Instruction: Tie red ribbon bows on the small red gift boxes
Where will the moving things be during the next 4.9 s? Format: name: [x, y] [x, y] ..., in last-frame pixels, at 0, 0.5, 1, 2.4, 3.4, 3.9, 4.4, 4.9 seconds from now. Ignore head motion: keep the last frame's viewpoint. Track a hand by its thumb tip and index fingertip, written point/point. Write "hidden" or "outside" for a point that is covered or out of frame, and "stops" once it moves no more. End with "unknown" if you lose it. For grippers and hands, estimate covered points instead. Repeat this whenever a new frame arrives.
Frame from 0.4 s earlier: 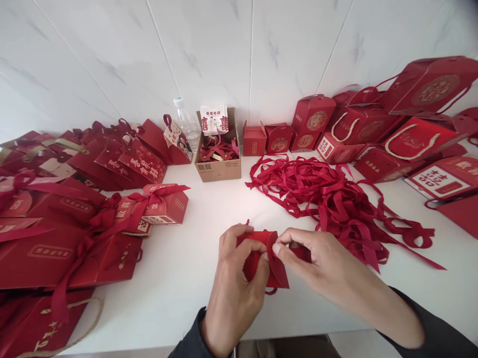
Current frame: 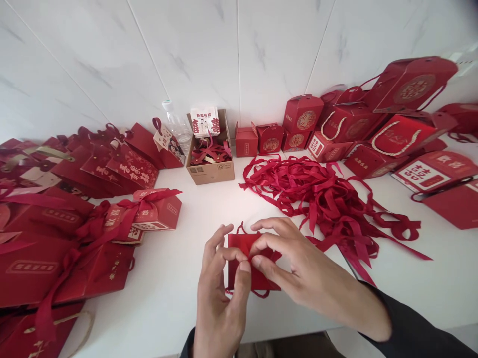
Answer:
small red gift box: [252, 263] [251, 263] [250, 265] [265, 267] stops
red satin ribbon: [258, 258] [249, 259] [247, 259] [254, 265] [259, 266] [263, 262] [263, 260] [266, 259]
left hand: [242, 260]/[247, 261] [234, 267]/[232, 254] [235, 270]/[234, 255] [201, 278]/[197, 269] [221, 265]/[222, 262] [236, 267]/[240, 263] [238, 260]/[237, 267] [248, 256]/[247, 266]
right hand: [256, 252]/[251, 256] [250, 255]/[249, 265] [244, 254]/[244, 264] [293, 253]/[293, 257] [318, 256]/[293, 260] [290, 245]/[301, 275] [294, 244]/[294, 259] [293, 251]/[291, 249]

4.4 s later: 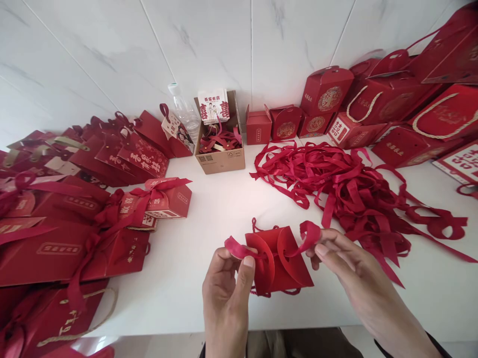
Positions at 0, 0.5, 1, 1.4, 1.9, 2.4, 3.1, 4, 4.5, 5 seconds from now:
small red gift box: [277, 260] [278, 259] [279, 261] [282, 262] [284, 268] [295, 276] [292, 273] [282, 268] [294, 272] [290, 271]
red satin ribbon: [275, 254] [278, 252] [281, 257] [279, 257] [277, 267] [291, 227] [274, 247] [278, 262] [292, 266] [288, 263]
left hand: [249, 252]/[248, 259] [259, 250]/[257, 258] [256, 253]/[248, 254] [243, 246]/[238, 234] [232, 248]/[236, 258] [297, 262]/[297, 255] [277, 248]/[289, 245] [219, 254]/[229, 284] [275, 264]/[274, 272] [251, 259]/[256, 273]
right hand: [311, 238]/[309, 253] [309, 246]/[306, 243] [320, 255]/[313, 252] [320, 248]/[313, 253] [332, 251]/[326, 253] [295, 248]/[293, 256] [303, 230]/[292, 245] [335, 246]/[329, 244] unknown

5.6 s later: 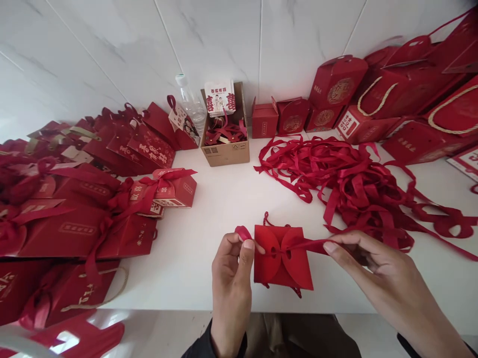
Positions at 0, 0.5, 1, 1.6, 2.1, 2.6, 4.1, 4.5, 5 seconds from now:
small red gift box: [282, 257] [281, 257] [281, 257] [280, 258] [280, 257] [280, 258] [283, 255] [285, 262] [287, 270]
left hand: [249, 237]/[252, 247] [250, 237]/[248, 227] [244, 242]/[257, 237] [252, 248]/[266, 237] [241, 247]/[250, 247] [240, 240]/[245, 227] [263, 232]/[275, 231] [271, 228]/[277, 226] [283, 235]/[284, 228]
right hand: [325, 243]/[328, 253] [316, 251]/[310, 234] [318, 255]/[317, 260] [315, 258]/[309, 257] [309, 258]/[320, 277] [300, 260]/[294, 264] [309, 245]/[308, 250] [314, 263]/[307, 262] [288, 253]/[284, 256]

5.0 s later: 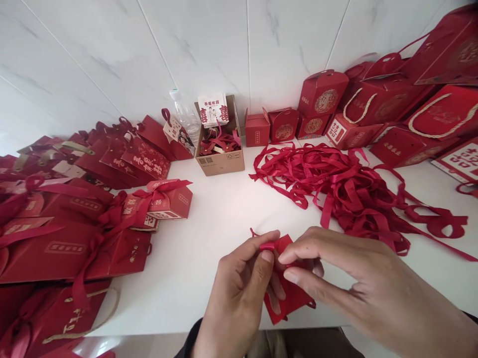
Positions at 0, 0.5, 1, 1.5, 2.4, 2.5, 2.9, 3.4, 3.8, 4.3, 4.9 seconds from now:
small red gift box: [286, 283] [283, 278] [282, 279] [279, 282] [279, 282] [275, 279] [278, 279] [276, 279] [273, 277] [270, 276] [269, 274]
red satin ribbon: [275, 254] [275, 248] [267, 251] [264, 252] [266, 250] [267, 252] [267, 262] [267, 258] [265, 257] [266, 261] [267, 269]
left hand: [280, 246]/[281, 238] [289, 245]/[289, 261] [279, 249]/[280, 273] [268, 247]/[282, 251] [269, 248]/[282, 253] [263, 245]/[277, 247] [274, 255]/[274, 249] [255, 262]/[275, 251] [252, 263]/[254, 245] [246, 276]/[257, 260] [245, 279]/[239, 259]
right hand: [286, 266]/[282, 269] [283, 262]/[279, 269] [282, 255]/[272, 254] [278, 248]/[271, 243] [274, 244]/[274, 256] [275, 254]/[272, 262] [279, 273]/[270, 256] [278, 269]/[270, 259] [273, 260]/[271, 263] [279, 252]/[278, 260] [284, 251]/[285, 257]

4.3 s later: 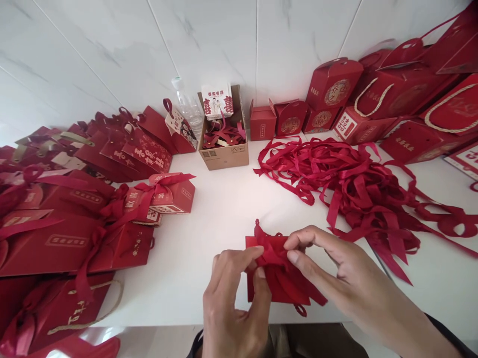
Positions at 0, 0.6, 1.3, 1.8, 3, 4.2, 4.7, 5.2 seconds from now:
red satin ribbon: [273, 255] [273, 263] [277, 269] [278, 257] [274, 263] [274, 263] [275, 266] [278, 268]
left hand: [252, 269]/[265, 253] [249, 272]/[245, 252] [247, 297]/[259, 278] [264, 241]/[271, 247] [251, 283]/[260, 290] [257, 237]/[258, 248] [253, 236]/[257, 245] [250, 298]/[266, 302]
right hand: [287, 247]/[284, 254] [292, 245]/[291, 251] [296, 239]/[297, 246] [316, 251]/[318, 247] [283, 245]/[283, 249] [296, 300]/[293, 319] [289, 290]/[289, 303] [277, 231]/[276, 236]

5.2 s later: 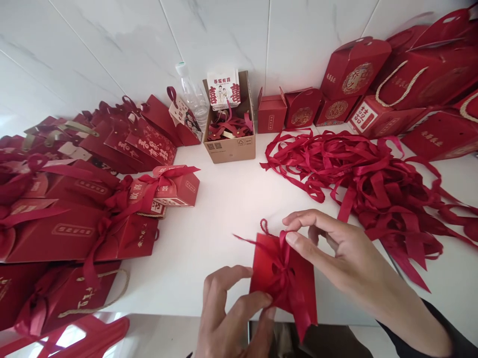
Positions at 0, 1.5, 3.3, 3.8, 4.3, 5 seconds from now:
small red gift box: [284, 273] [285, 284] [274, 288] [277, 287] [278, 297] [278, 292]
red satin ribbon: [285, 271] [281, 276] [274, 283] [276, 283] [278, 291] [278, 289]
left hand: [254, 299]/[271, 305] [255, 282]/[264, 268] [230, 281]/[234, 281] unknown
right hand: [285, 231]/[284, 236] [286, 245]/[289, 249] [305, 275]/[312, 286] [307, 284]/[305, 278] [301, 270]/[301, 271] [301, 279]/[295, 261]

